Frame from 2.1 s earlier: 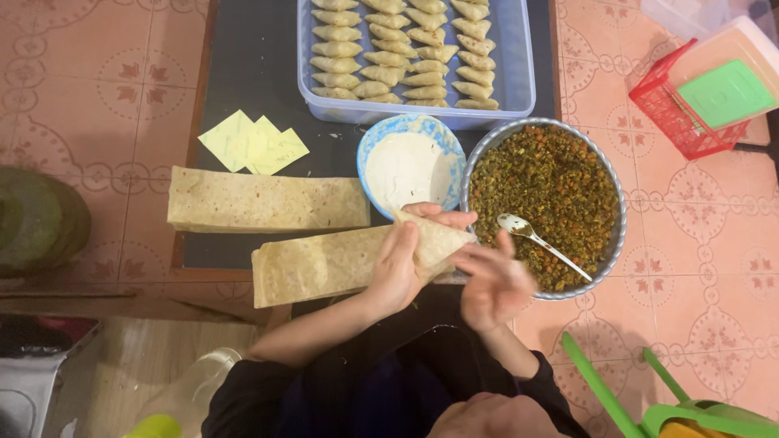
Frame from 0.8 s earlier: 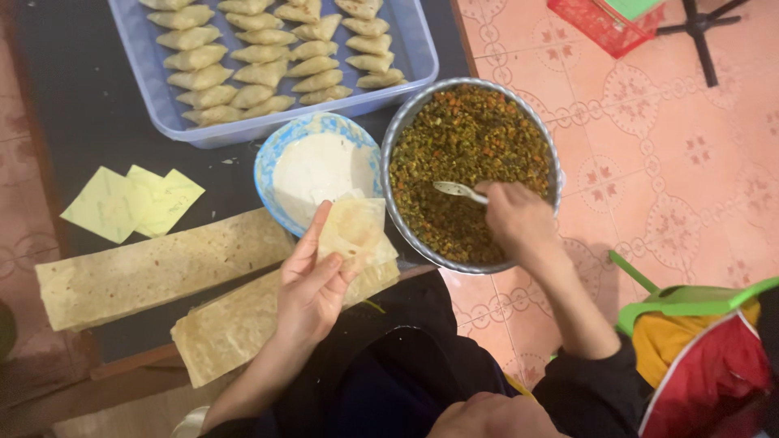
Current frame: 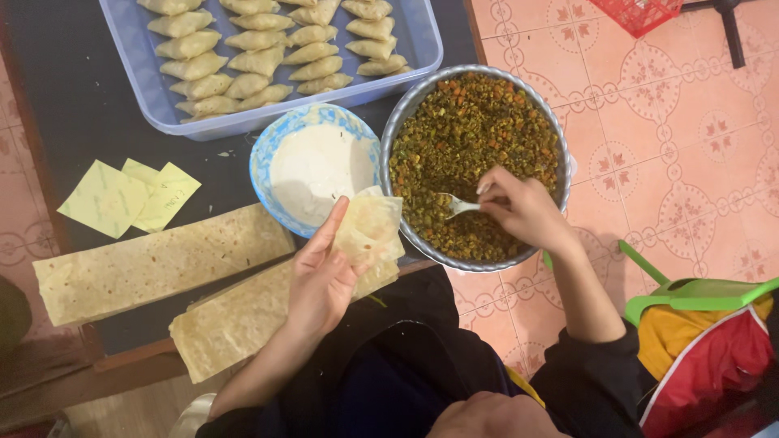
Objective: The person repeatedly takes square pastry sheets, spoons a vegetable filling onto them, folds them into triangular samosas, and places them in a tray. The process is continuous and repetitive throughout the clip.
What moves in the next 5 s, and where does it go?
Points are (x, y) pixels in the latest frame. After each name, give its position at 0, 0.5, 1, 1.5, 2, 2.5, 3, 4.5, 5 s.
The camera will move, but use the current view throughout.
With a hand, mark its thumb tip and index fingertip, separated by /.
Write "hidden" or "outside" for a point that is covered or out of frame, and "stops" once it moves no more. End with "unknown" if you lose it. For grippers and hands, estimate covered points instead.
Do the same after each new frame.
white plastic spoon: (470, 207) (509, 198) (487, 219) stops
pastry sheet folded into a samosa: (369, 229) (418, 223) (449, 222) (453, 223) (446, 233) (425, 228) (385, 257) (321, 265) (345, 286)
left hand: (348, 254)/(345, 203) (412, 230)/(414, 199) (434, 227)/(437, 192) (441, 246)/(441, 204) (434, 251)/(439, 218) (413, 243)/(412, 212) (363, 232)/(377, 201) (293, 269)/(316, 252) (309, 320)/(326, 278)
right hand: (484, 207)/(485, 190) (529, 205)/(540, 187) (516, 237)/(525, 246) (491, 261)/(507, 235) (486, 271)/(504, 224) (438, 263)/(481, 203) (404, 278)/(379, 267) (338, 223)/(298, 228) (337, 285)/(332, 208)

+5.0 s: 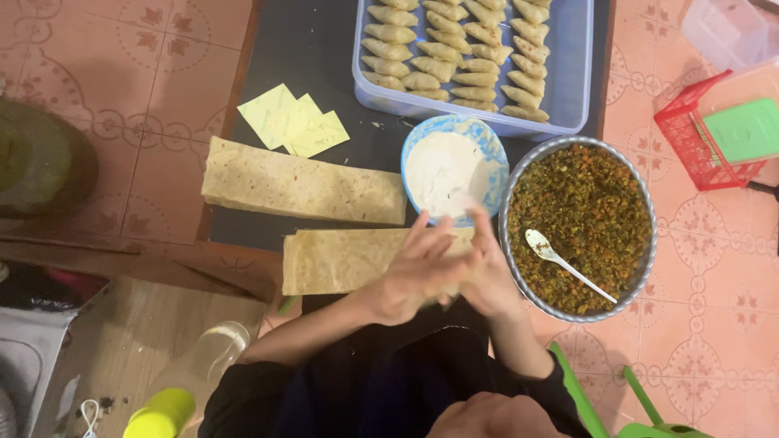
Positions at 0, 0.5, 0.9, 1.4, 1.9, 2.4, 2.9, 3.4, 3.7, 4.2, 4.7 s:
pastry sheet folded into a samosa: (446, 270) (441, 265) (444, 243) (453, 256) (459, 239) (475, 226) outside hidden hidden hidden hidden
pastry sheet folded into a cone: hidden hidden hidden hidden hidden hidden hidden (393, 246) (393, 246) (391, 271) (395, 294)
left hand: (434, 280)/(463, 253) (421, 238)/(425, 266) (454, 260)/(437, 211) (459, 270)/(461, 235) (455, 246)/(462, 210) (436, 238)/(442, 197) (375, 208)/(385, 193) (368, 215)/(379, 201) (328, 259)/(315, 237) (343, 272)/(329, 244) (394, 296)/(385, 256)
right hand: (446, 265)/(462, 201) (467, 260)/(512, 221) (472, 250)/(516, 214) (505, 242)/(522, 212) (465, 265)/(468, 249) (498, 209)/(513, 163) outside (499, 220)/(484, 209) (465, 261)/(470, 243) (453, 275)/(470, 249) (400, 306)/(421, 273)

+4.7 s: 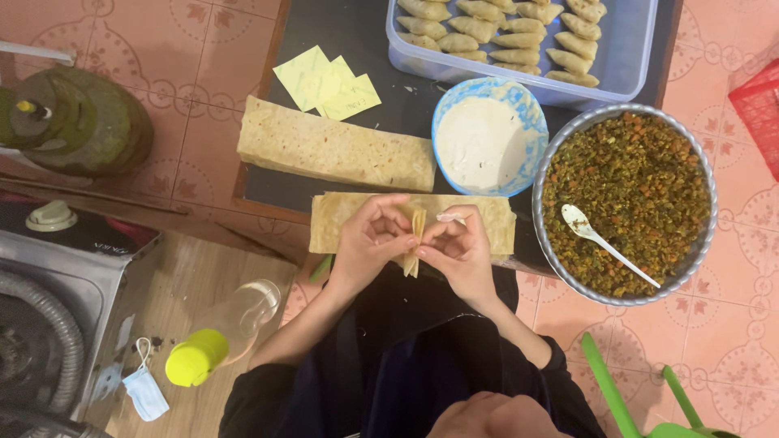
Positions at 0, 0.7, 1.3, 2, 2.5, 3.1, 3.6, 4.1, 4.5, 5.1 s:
white plastic spoon: (606, 245) (606, 245) (606, 245) (606, 245) (606, 245) (606, 245) (606, 245) (606, 245) (606, 245) (575, 242)
pastry sheet folded into a cone: (415, 237) (400, 223) (652, 257) (482, 254) (505, 253) (504, 276) (503, 239) (513, 242) (535, 302) (538, 263)
left hand: (414, 238)/(407, 199) (350, 221)/(349, 184) (441, 251)/(446, 197) (467, 247)/(476, 231) (473, 249)/(484, 233) (474, 246)/(495, 205) (485, 218)/(515, 214) (496, 213)/(522, 216) (505, 302)/(544, 282) (506, 270)/(530, 242)
right hand: (420, 250)/(442, 217) (440, 227)/(462, 204) (730, 276)/(765, 249) (518, 243)/(572, 180) (557, 233)/(624, 186) (511, 275)/(544, 228) (529, 248)/(592, 230) (517, 285)/(560, 264) (560, 285)/(593, 255) (607, 249)/(630, 222)

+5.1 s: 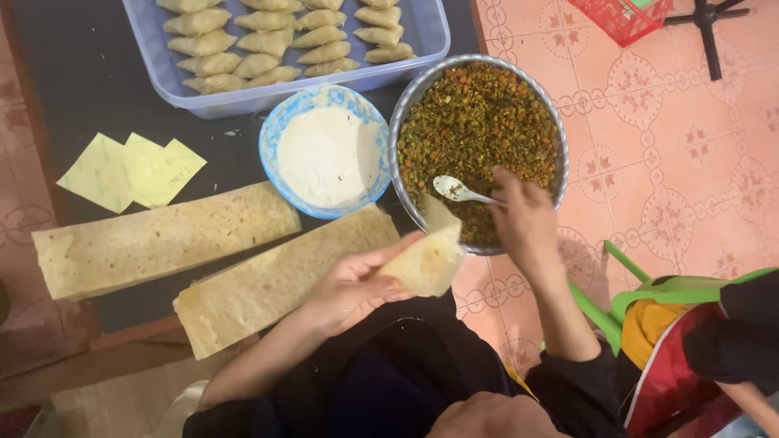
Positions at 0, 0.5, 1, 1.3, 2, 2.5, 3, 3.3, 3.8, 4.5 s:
white plastic spoon: (477, 196) (459, 170) (461, 183) (461, 188) (491, 198) (493, 206) (471, 197) stops
pastry sheet folded into a cone: (426, 258) (387, 209) (390, 203) (396, 199) (407, 198) (453, 197) (448, 207) (443, 220) (455, 213) (384, 255)
left hand: (396, 282)/(414, 238) (368, 239)/(363, 187) (373, 230)/(365, 181) (379, 227)/(373, 179) (397, 219)/(393, 177) (439, 218)/(441, 174) (431, 231)/(434, 197) (432, 239)/(431, 197) (409, 227)/(399, 193) (385, 254)/(353, 181)
right hand: (493, 204)/(497, 174) (486, 170)/(467, 148) (470, 190)/(476, 159) (475, 191)/(475, 170) (507, 206)/(517, 182) (513, 215)/(533, 224) (476, 284)/(503, 197) (443, 273)/(462, 221) (466, 254)/(480, 213) (395, 255)/(409, 182)

